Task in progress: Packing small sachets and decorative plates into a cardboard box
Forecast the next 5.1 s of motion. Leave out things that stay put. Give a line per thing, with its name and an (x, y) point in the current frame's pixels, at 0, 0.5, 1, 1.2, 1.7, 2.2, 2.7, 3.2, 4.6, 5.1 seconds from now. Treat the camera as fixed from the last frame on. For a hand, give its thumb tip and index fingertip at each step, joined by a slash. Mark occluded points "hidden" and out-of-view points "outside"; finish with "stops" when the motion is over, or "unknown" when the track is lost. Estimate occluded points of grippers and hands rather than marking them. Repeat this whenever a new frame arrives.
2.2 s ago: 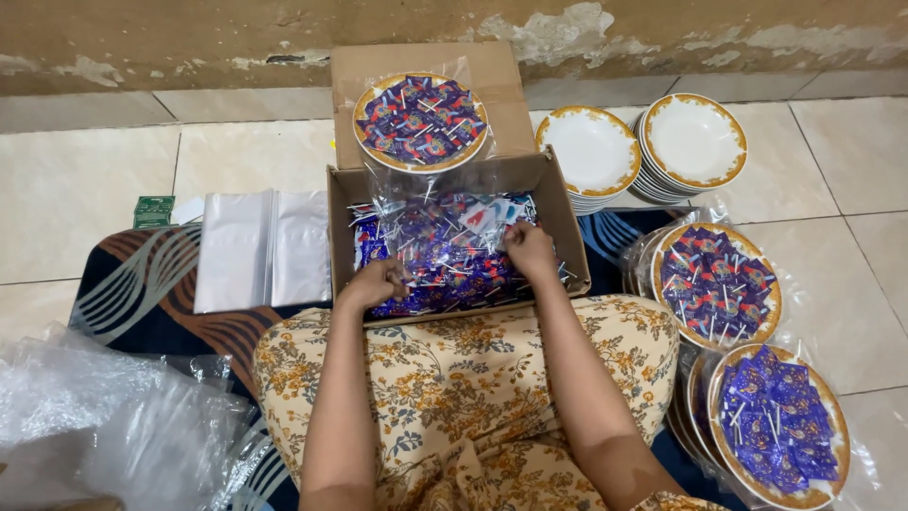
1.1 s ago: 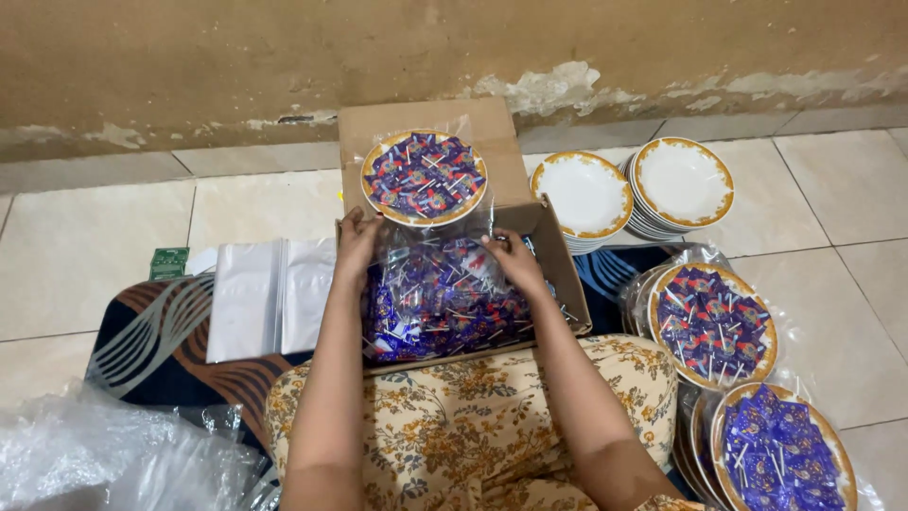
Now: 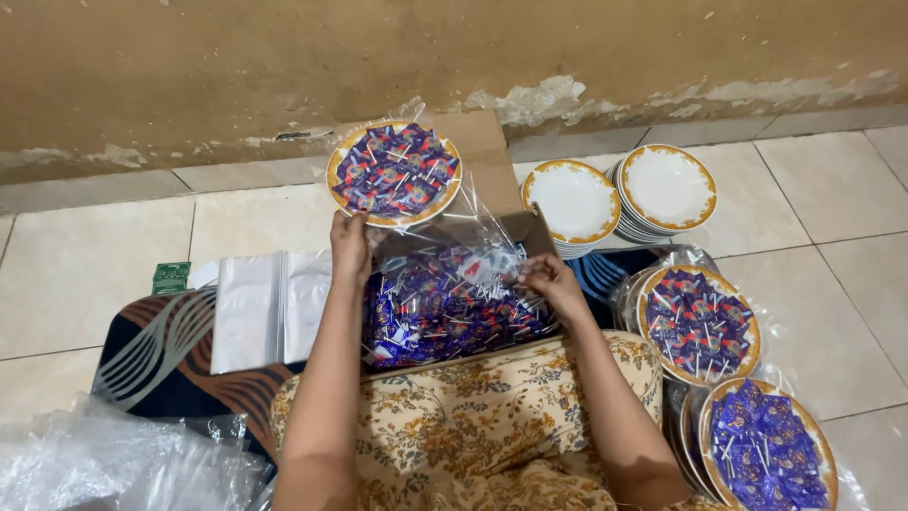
bagged gold-rimmed plate of purple sachets: (394, 173) (383, 178) (385, 187) (391, 192) (424, 229) (460, 227) (510, 237) (571, 262) (727, 322) (729, 324)
left hand: (364, 210)/(359, 206) (353, 215)/(347, 213) (345, 223)/(340, 222) (345, 227)/(341, 224) (361, 247)/(363, 235) (415, 268)/(395, 228) (419, 268)/(427, 248) (490, 243)/(489, 226) (655, 304)/(658, 274) (662, 302)/(669, 286)
right hand: (517, 281)/(524, 262) (533, 266)/(537, 248) (497, 245)/(502, 227) (478, 284)/(474, 280) (478, 224)/(473, 231) (524, 215)/(518, 220) (579, 226)/(573, 224) (636, 250)/(631, 242) (758, 345)/(797, 334) (762, 353)/(781, 339)

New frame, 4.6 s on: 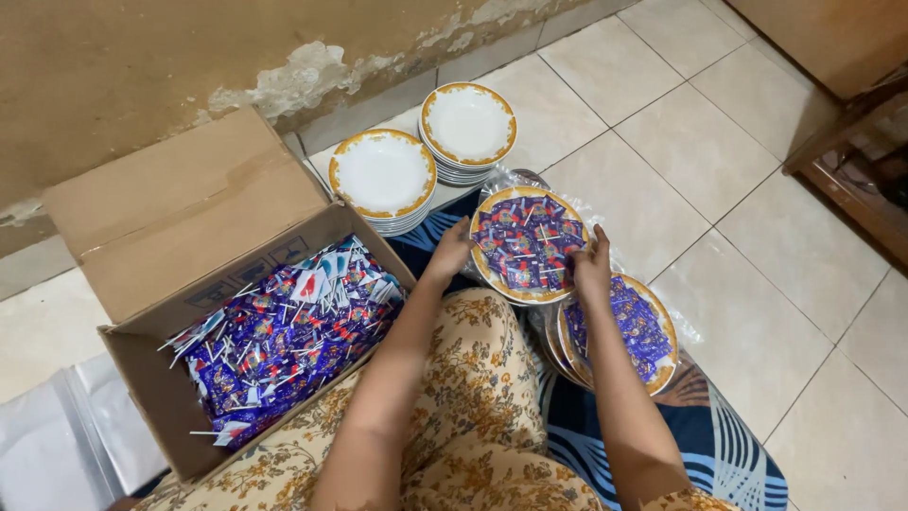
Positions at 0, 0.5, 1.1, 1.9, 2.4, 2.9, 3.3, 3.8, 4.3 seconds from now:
clear plastic bag: (125, 417) (125, 417) (125, 417) (125, 417) (125, 417) (43, 448) (52, 456) outside outside
left hand: (477, 249)/(471, 217) (483, 244)/(486, 224) (399, 238)/(408, 221) (122, 383)/(125, 367) (157, 456)/(125, 445) (116, 448)/(108, 458) (77, 460)/(82, 452) outside outside
right hand: (567, 250)/(593, 225) (581, 250)/(591, 231) (571, 232)/(581, 219) (316, 303)/(311, 285) (282, 332)/(272, 318) (267, 335)/(260, 323) stops

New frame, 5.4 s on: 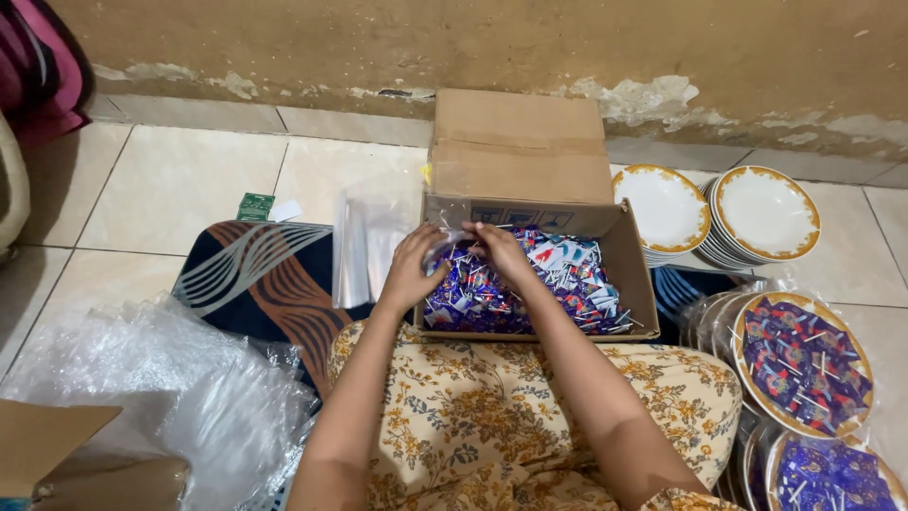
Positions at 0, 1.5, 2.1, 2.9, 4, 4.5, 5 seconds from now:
clear plastic bag: (397, 227) (531, 190) (530, 151) (539, 155) (557, 162) (559, 155) (565, 151)
left hand: (449, 267)/(448, 239) (473, 212)/(462, 187) (518, 203)/(500, 192) (515, 231)/(520, 195) (522, 224)/(518, 230) (531, 209)/(521, 218) (535, 214)/(529, 214)
right hand: (476, 223)/(464, 223) (630, 212)/(620, 210) (627, 231)/(610, 221) (599, 234)/(600, 230) (603, 217)/(608, 219) (680, 233)/(689, 245) (677, 240)/(687, 256)

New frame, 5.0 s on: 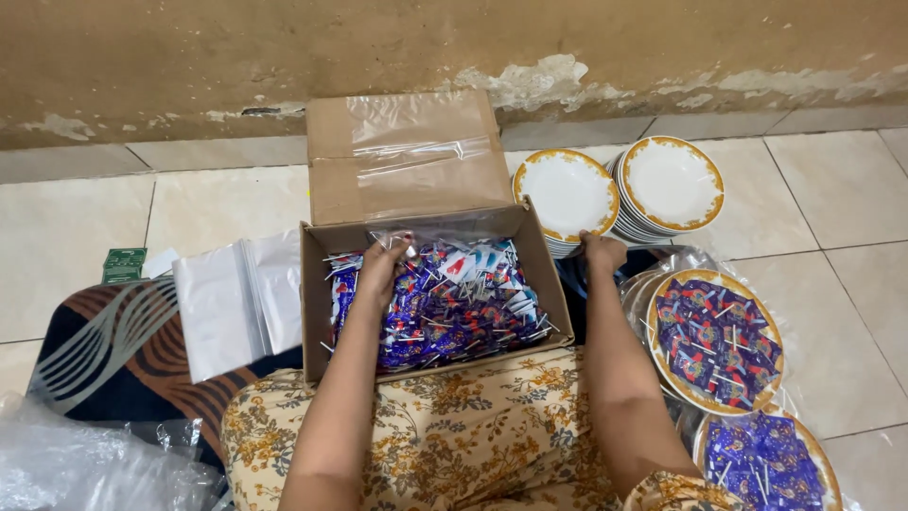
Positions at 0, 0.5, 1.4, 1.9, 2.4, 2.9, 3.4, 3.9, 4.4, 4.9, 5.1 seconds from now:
clear plastic bag: (423, 168) (426, 169) (423, 168) (421, 167) (421, 170) (414, 171) (417, 174) (413, 173) (411, 176) (404, 180) (402, 182)
empty white gold-rimmed plate: (566, 194) (567, 194) (573, 186) (576, 167) (457, 319) (437, 334) (438, 323) (446, 303) (449, 291) (447, 259) (450, 249)
left hand: (411, 239)/(406, 238) (410, 246)/(400, 241) (397, 231)/(401, 239) (394, 231)/(402, 239) (390, 243)/(402, 244) (388, 245)/(386, 250) (398, 245)/(396, 247) (375, 249)/(381, 258) (388, 258)/(388, 244) (395, 278)/(396, 267) (410, 287)/(408, 270)
right hand: (579, 230)/(593, 244) (582, 231)/(599, 234) (610, 208)/(609, 215) (633, 209)/(635, 212) (512, 270)/(506, 264) (489, 284)/(484, 282) (493, 280)/(488, 276) (507, 269)/(504, 267) (515, 267)/(513, 266) (497, 293)/(507, 270) (472, 296)/(493, 266)

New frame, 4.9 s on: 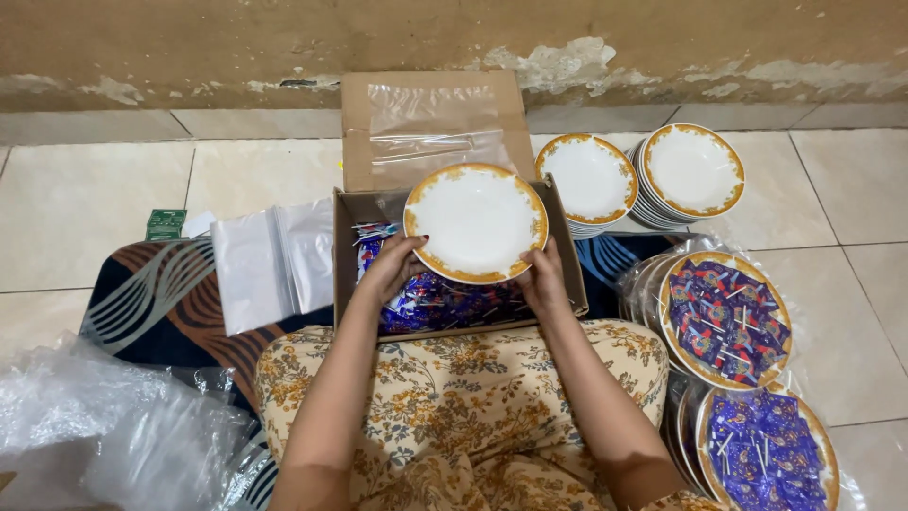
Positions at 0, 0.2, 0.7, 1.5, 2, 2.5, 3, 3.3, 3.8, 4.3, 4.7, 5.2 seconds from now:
clear plastic bag: (438, 148) (438, 147) (428, 146) (437, 152) (439, 158) (435, 157) (429, 154) (431, 152) (431, 158) (432, 162) (437, 173) (447, 165)
empty white gold-rimmed plate: (475, 223) (478, 213) (463, 216) (447, 187) (448, 173) (440, 163) (429, 154) (433, 145) (431, 132) stops
left hand: (426, 239)/(425, 230) (441, 245)/(438, 232) (424, 231)/(425, 228) (397, 229)/(406, 236) (408, 241)/(415, 250) (402, 245)/(408, 251) (376, 231)/(387, 241) (394, 250)/(399, 254) (385, 249)/(387, 257) (384, 258)/(388, 264) (431, 276)/(382, 223) (406, 243)/(396, 238)
right hand: (522, 254)/(532, 235) (498, 255)/(519, 231) (502, 249)/(509, 238) (452, 235)/(453, 242) (446, 220)/(449, 223) (450, 207)/(460, 201) (456, 201)/(466, 198) (439, 192)/(452, 188) (452, 175)/(458, 179) (454, 179)/(448, 176) (469, 249)/(481, 206) (509, 230)/(530, 247)

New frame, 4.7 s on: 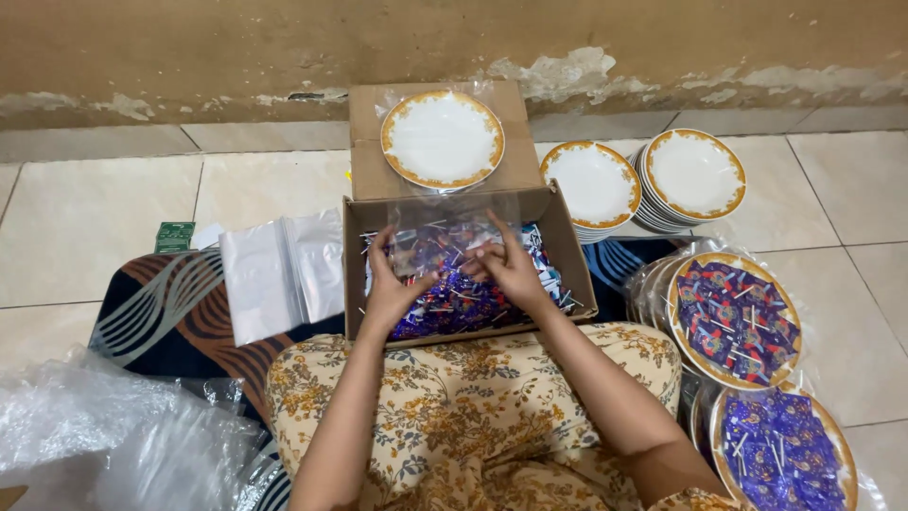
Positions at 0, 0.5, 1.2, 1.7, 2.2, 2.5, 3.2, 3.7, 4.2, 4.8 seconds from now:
clear plastic bag: (444, 180) (453, 172) (448, 172) (447, 167) (448, 167) (444, 159) (447, 170) stops
left hand: (440, 282)/(390, 231) (414, 250)/(404, 245) (411, 277)/(413, 261) (422, 270)/(425, 260) (410, 240)/(414, 240) (388, 194)/(388, 199) (400, 218)/(412, 224) (377, 183)/(396, 192) (420, 231)/(405, 209) (397, 238)/(395, 220)
right hand: (476, 255)/(487, 212) (515, 235)/(536, 251) (524, 213)/(520, 198) (528, 179)/(529, 175) (519, 191)/(518, 191) (502, 207)/(505, 219) (516, 185)/(512, 189) (493, 223)/(494, 231) (487, 218)/(508, 212) (513, 215)/(517, 203)

